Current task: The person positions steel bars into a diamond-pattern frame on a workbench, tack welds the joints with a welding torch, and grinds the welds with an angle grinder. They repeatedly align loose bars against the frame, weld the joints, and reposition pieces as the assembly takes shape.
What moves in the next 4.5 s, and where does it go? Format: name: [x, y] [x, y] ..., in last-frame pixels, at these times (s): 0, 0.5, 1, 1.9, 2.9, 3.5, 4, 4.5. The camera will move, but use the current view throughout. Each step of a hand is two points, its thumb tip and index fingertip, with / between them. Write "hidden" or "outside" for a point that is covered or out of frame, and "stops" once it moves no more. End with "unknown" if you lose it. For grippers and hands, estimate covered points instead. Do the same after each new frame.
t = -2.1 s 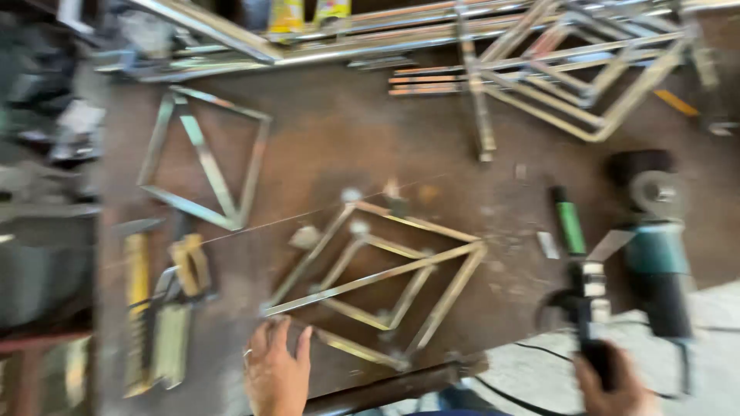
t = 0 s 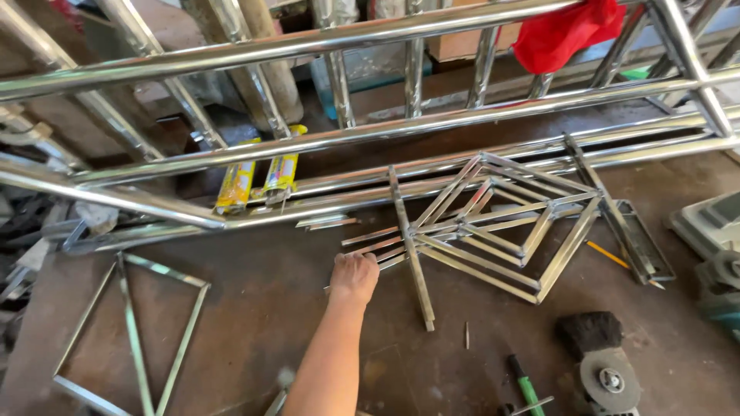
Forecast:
straight square steel bar: hidden [261, 314] outside outside outside outside outside outside
left hand: [362, 269]/[362, 268] [208, 369]/[208, 368] outside outside outside outside outside outside

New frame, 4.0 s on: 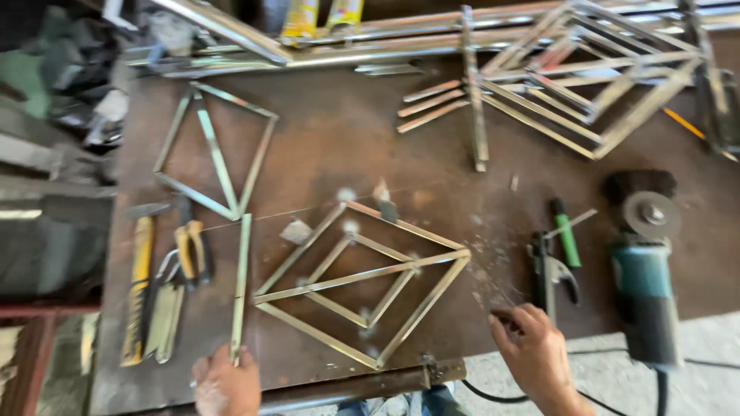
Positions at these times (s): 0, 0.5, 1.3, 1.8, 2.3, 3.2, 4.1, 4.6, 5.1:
double-diamond steel frame: [364, 276] [349, 286] [392, 327] [428, 327] [402, 320] [402, 328] [402, 328] [412, 336] [413, 334]
straight square steel bar: [240, 298] [265, 294] stops
teal angle grinder: [645, 277] [645, 277] [645, 277] [645, 277] [645, 277] outside outside outside outside
left hand: [244, 353]/[231, 349] [305, 335]/[298, 360] [293, 310]/[294, 309] [439, 265]/[434, 276] [463, 286]/[459, 291] outside [476, 381]/[484, 374] [438, 354]/[436, 358] [439, 353]/[438, 358]
right hand: [494, 324]/[493, 312] [404, 244]/[412, 234] [486, 410]/[499, 381] unknown

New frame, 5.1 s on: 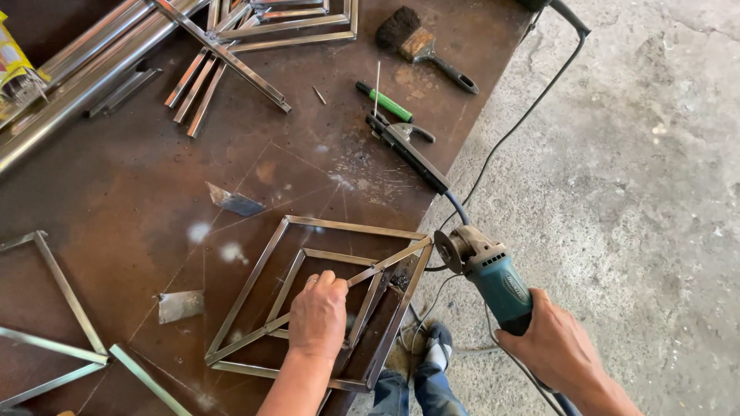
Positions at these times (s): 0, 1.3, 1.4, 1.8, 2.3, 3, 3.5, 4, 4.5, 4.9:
double-diamond steel frame: [320, 300] [324, 299] [324, 300] [322, 299] [322, 301] [323, 303] [321, 300] [326, 296] [345, 287] [347, 284]
teal angle grinder: [501, 289] [500, 279] [499, 277] [498, 276] [497, 282] [492, 277] [495, 274] [493, 279] [488, 288] [486, 283]
right hand: [503, 338]/[522, 311] [511, 332]/[524, 300] [512, 329]/[524, 303] [510, 329]/[525, 306] [507, 332]/[527, 310] [505, 328]/[524, 306] [509, 324]/[520, 296] [509, 323]/[524, 303] [519, 324]/[530, 296] [519, 321]/[527, 290]

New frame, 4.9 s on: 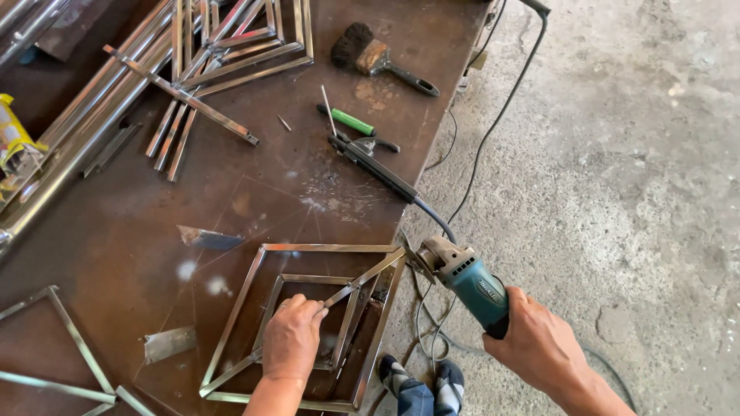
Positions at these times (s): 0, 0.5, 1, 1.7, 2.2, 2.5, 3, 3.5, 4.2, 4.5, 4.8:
double-diamond steel frame: [304, 321] [275, 335] [261, 341] [242, 347] [241, 321] [241, 321] [259, 370] [205, 406] [247, 414] outside [188, 369]
teal angle grinder: [479, 292] [470, 289] [471, 291] [490, 268] [489, 169] [485, 83] hidden hidden hidden hidden hidden
left hand: [320, 313]/[318, 316] [316, 315]/[317, 317] [319, 315]/[318, 319] [330, 314]/[322, 321] [501, 247]/[501, 254] [497, 247]/[497, 258] [314, 410]/outside [270, 366]/[263, 376] outside outside [101, 363]/[107, 364]
right hand: [497, 339]/[505, 306] [491, 337]/[499, 311] [490, 340]/[499, 313] [495, 318]/[508, 296] [513, 194]/[493, 207] [500, 99]/[504, 101] unknown

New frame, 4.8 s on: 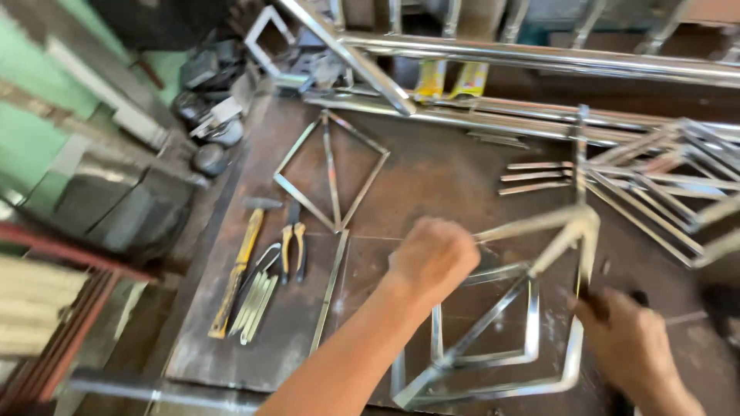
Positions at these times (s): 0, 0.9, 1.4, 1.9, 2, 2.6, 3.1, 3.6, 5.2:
double-diamond steel frame: [491, 318] [447, 295] [439, 300] [452, 302] [448, 302] [450, 300] [436, 298] [438, 296] [435, 290]
left hand: [459, 255]/[457, 257] [393, 331]/[380, 356] [386, 327]/[382, 345] [328, 332]/[322, 328] [334, 335]/[330, 334] [338, 338]/[336, 327] [368, 325]/[362, 344] [366, 321]/[361, 333] [340, 330]/[334, 315]
right hand: [573, 308]/[581, 300] [500, 353]/[501, 373] [506, 340]/[523, 365] [508, 341]/[523, 375] [507, 340]/[520, 374] [510, 340]/[511, 368] [503, 342]/[505, 374] [508, 344]/[516, 378] unknown

